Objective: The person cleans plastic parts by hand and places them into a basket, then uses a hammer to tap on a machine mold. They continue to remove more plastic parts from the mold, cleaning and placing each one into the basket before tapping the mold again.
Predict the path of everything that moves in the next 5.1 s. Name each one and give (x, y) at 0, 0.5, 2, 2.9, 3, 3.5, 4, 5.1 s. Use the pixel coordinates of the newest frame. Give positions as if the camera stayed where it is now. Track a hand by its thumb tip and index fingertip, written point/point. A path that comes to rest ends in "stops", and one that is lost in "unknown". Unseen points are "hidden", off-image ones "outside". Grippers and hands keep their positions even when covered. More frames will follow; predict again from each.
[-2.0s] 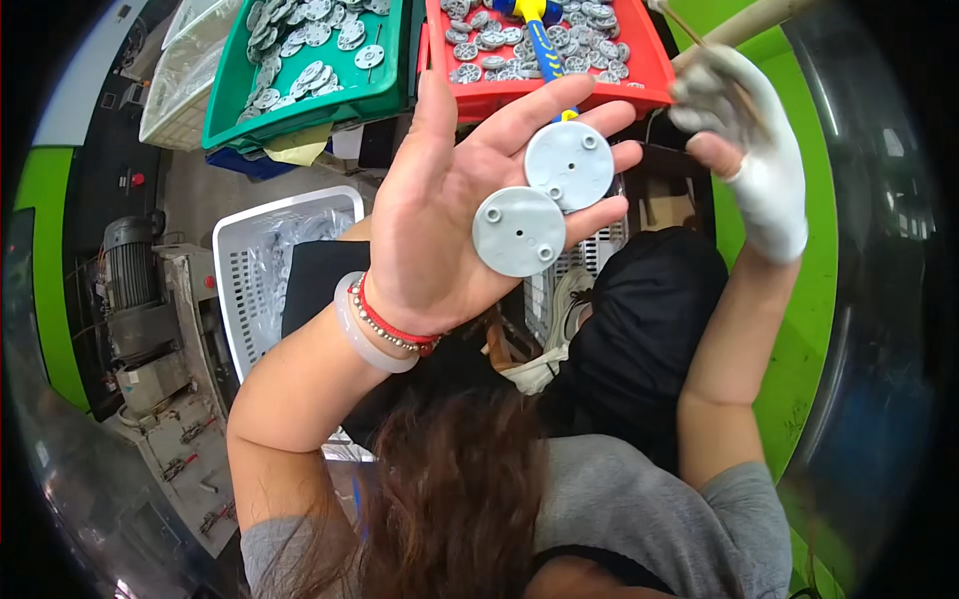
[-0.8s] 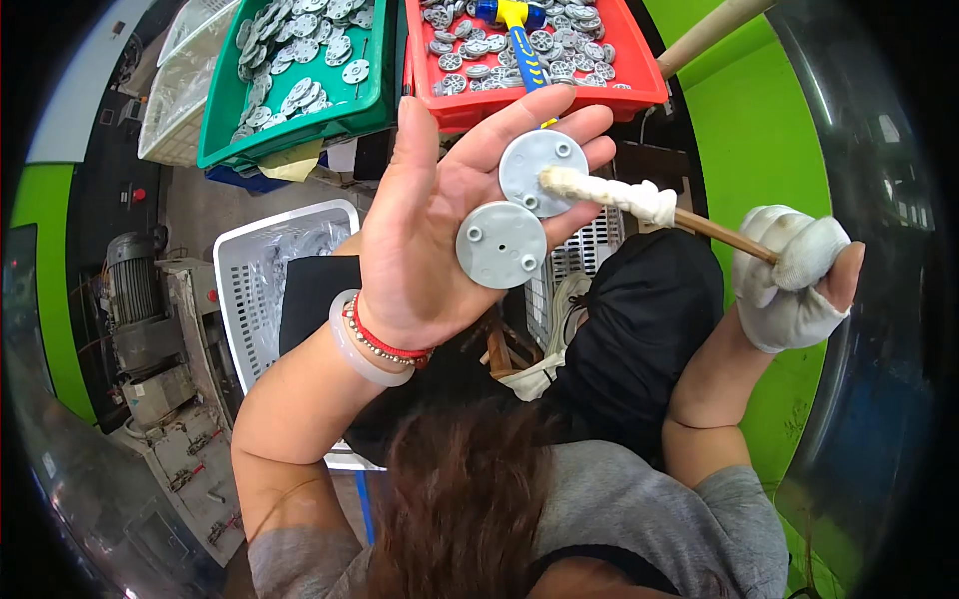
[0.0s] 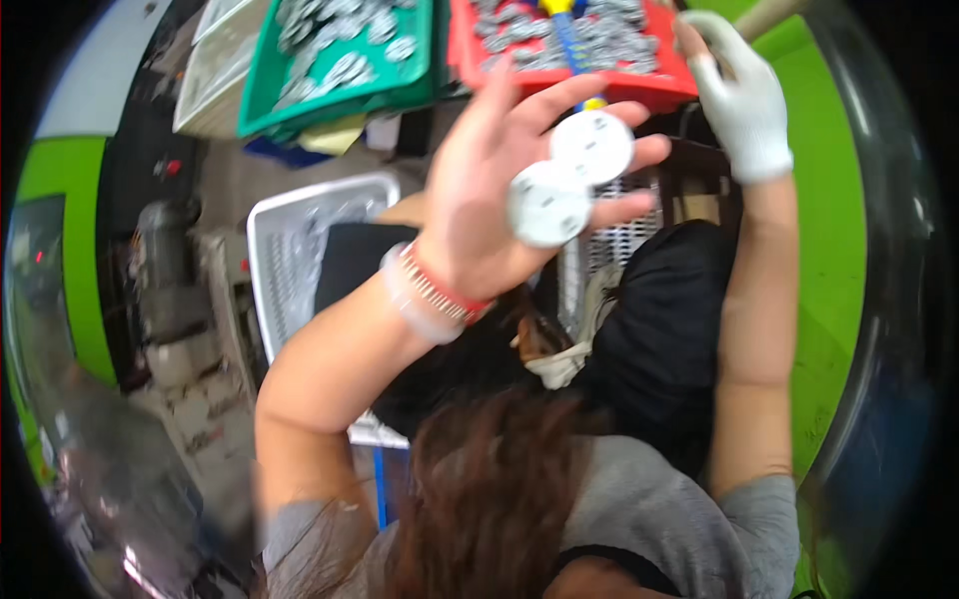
pair of flat grey plastic discs: (569, 177) (294, 372) hidden hidden hidden hidden hidden hidden
left hand: (482, 58)/(603, 85) (273, 357)/(283, 352) (541, 241)/(563, 282) (544, 215)/(561, 251) (539, 218)/(559, 253) (526, 240)/(558, 263) (550, 245)/(580, 271) (697, 282)/(732, 174)
right hand: (694, 41)/(684, 20) (761, 153)/(762, 130) (648, 325)/(651, 341) (659, 264)/(661, 274) (659, 264)/(660, 273) (665, 252)/(663, 255) (660, 228)/(665, 235) (741, 220)/(695, 195)

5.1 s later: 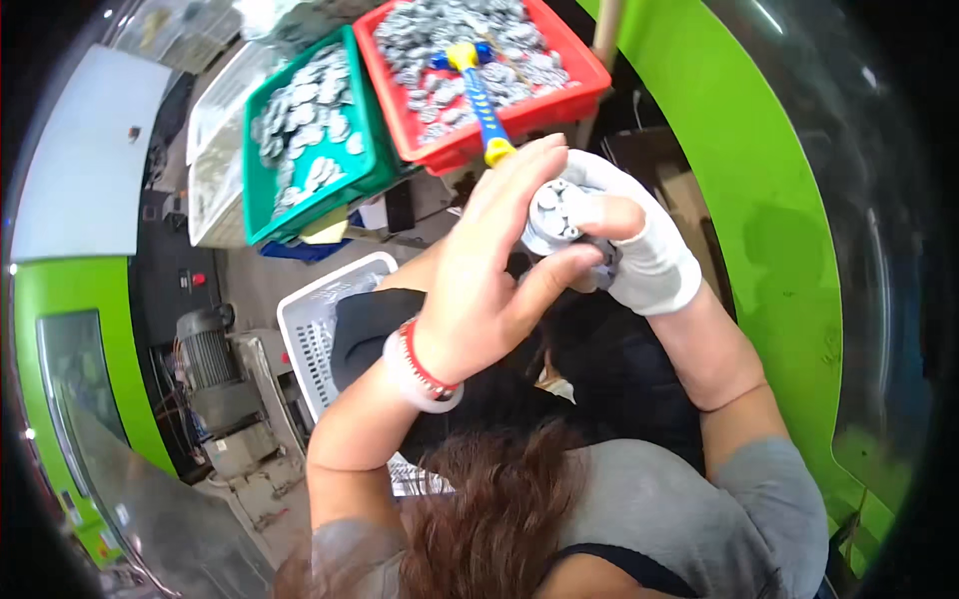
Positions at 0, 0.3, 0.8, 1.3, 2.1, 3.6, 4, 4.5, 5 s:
grey plastic wheel: (556, 213) (455, 211) (475, 190) (475, 182) hidden hidden hidden hidden (471, 203)
grey plastic wheel: hidden hidden hidden hidden (492, 198) (495, 192) (495, 194) (492, 196) (426, 184)
grey plastic wheel: hidden hidden hidden hidden (569, 176) (570, 169) (568, 171) (571, 174) (551, 160)
left hand: (580, 261)/(556, 160) (513, 245)/(468, 152) (501, 226)/(478, 124) (463, 197)/(492, 175) (501, 242)/(498, 159) (512, 228)/(493, 159) (507, 223)/(495, 160) (503, 227)/(489, 164) (412, 193)/(421, 143)
right hand: (577, 192)/(542, 193) (507, 192)/(430, 176) (493, 161)/(463, 171) (513, 207)/(503, 187) (518, 203)/(524, 175) (517, 193)/(525, 164) (512, 195)/(520, 166) (513, 198)/(524, 169) (515, 171)/(513, 151)

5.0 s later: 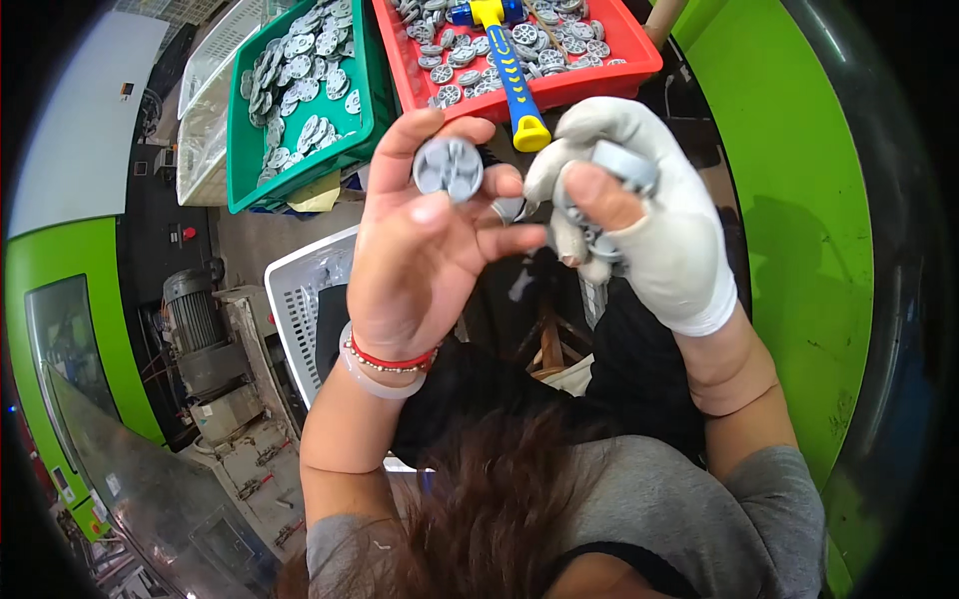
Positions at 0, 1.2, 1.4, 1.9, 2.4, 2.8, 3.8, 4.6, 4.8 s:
grey plastic wheel: (508, 204) (464, 245) (454, 250) (434, 249) (441, 255) (441, 254) (464, 270) (442, 265) (444, 261)
grey plastic wheel: (448, 169) (469, 213) (461, 215) (442, 218) hidden hidden hidden (449, 235) (451, 230)
grey plastic wheel: (623, 163) (539, 194) (537, 200) (543, 203) (541, 204) (536, 223) (512, 189) (521, 201) (521, 204)
grey plastic wheel: (599, 240) (611, 263) (604, 268) (619, 229) (607, 257) (597, 280) (595, 237) (601, 270) (603, 274)
left hand: (427, 184)/(445, 110) (557, 261)/(508, 146) (556, 255)/(521, 151) (512, 233)/(496, 174) (546, 260)/(512, 164) (552, 303)/(505, 206) (472, 195)/(513, 226) (536, 253)/(502, 158) (536, 250)/(505, 160)
right hand: (578, 172)/(570, 138) (560, 203)/(539, 180) (564, 207)/(536, 183) (556, 264)/(556, 189) (572, 203)/(546, 185) (571, 218)/(537, 232) (535, 247)/(525, 176) (561, 184)/(523, 229) (566, 184)/(527, 236)

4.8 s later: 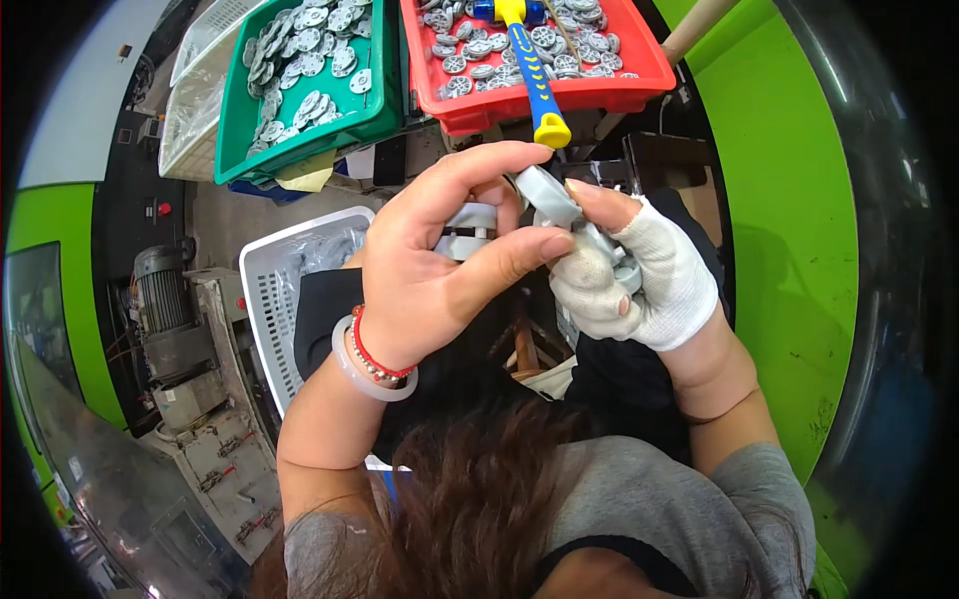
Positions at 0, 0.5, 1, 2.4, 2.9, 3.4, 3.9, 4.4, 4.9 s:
grey plastic wheel: (547, 196) (562, 203) (487, 191) (502, 229) (521, 236) (486, 234) (498, 294) (494, 285) (490, 277)
grey plastic wheel: (622, 271) (638, 231) (595, 234) (576, 278) (587, 283) (573, 289) (595, 243) (582, 260) (539, 240)
left hand: (555, 244)/(535, 151) (558, 258)/(548, 158) (474, 230)/(442, 148) (519, 275)/(491, 188) (522, 276)/(504, 194) (489, 251)/(487, 191) (557, 290)/(540, 250) (584, 291)/(583, 226) (547, 276)/(526, 218)
right hand: (592, 182)/(550, 228) (583, 221)/(565, 204) (607, 159)/(551, 155) (548, 222)/(514, 209) (550, 235)/(523, 217) (561, 225)/(518, 219) (782, 235)/(582, 98) (741, 331)/(577, 89) (602, 233)/(561, 163)

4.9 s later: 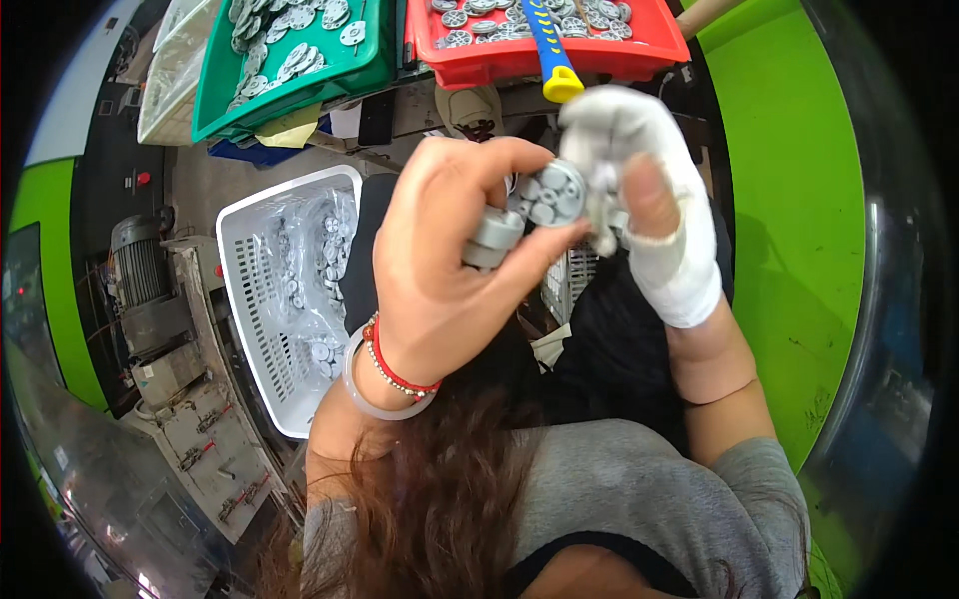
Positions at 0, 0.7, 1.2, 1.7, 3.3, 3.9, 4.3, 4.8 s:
grey plastic wheel: (494, 234) (466, 232) (462, 236) (459, 233) (473, 243) (477, 228) (481, 217) hidden
grey plastic wheel: (551, 195) (562, 183) (569, 201) (565, 196) (565, 203) (536, 195) (569, 196) (281, 294)
left hand: (556, 237)/(541, 167) (555, 230)/(528, 181) (545, 237)/(541, 169) (542, 236)/(536, 172) (579, 271)/(538, 180) (482, 171)/(533, 172) (537, 228)/(516, 180) (274, 297)/(286, 304)
right hand: (638, 186)/(580, 114) (581, 211)/(564, 173) (586, 216)/(583, 166) (587, 209)/(577, 157) (577, 199)/(540, 176) (541, 253)/(552, 152) (585, 246)/(561, 144) (640, 102)/(583, 98)

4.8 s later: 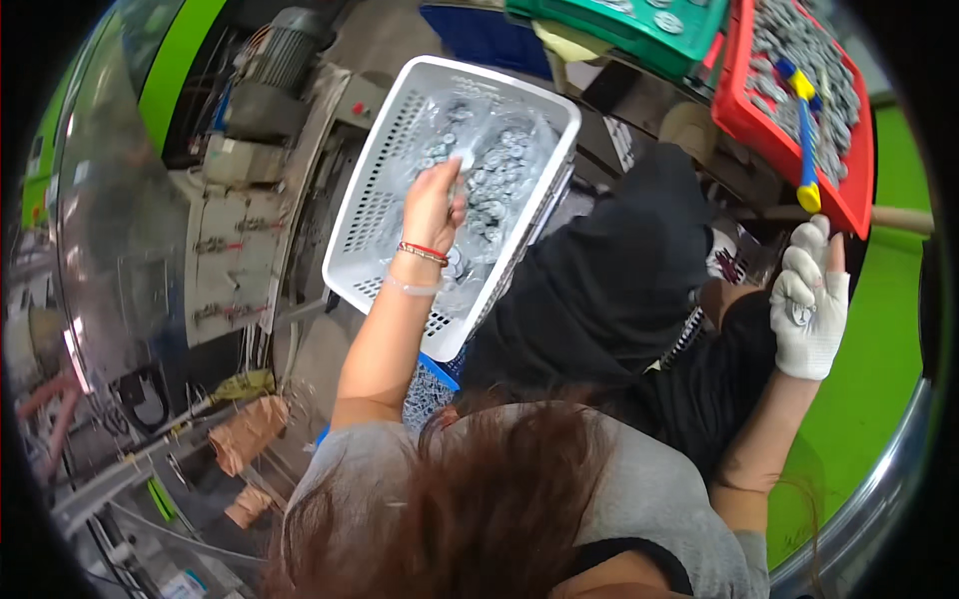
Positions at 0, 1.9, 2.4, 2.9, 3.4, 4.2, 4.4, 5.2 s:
green sliding machine door: (869, 359) (871, 419) hidden hidden hidden hidden hidden hidden
handful of small grey plastic parts: hidden hidden (748, 70) (744, 73) (754, 72) (874, 197) (904, 325) (851, 380)
left hand: (456, 156)/(458, 170) (714, 89)/(720, 82) (770, 129)/(765, 105) (757, 120)/(752, 108) (766, 118)/(752, 105) unknown

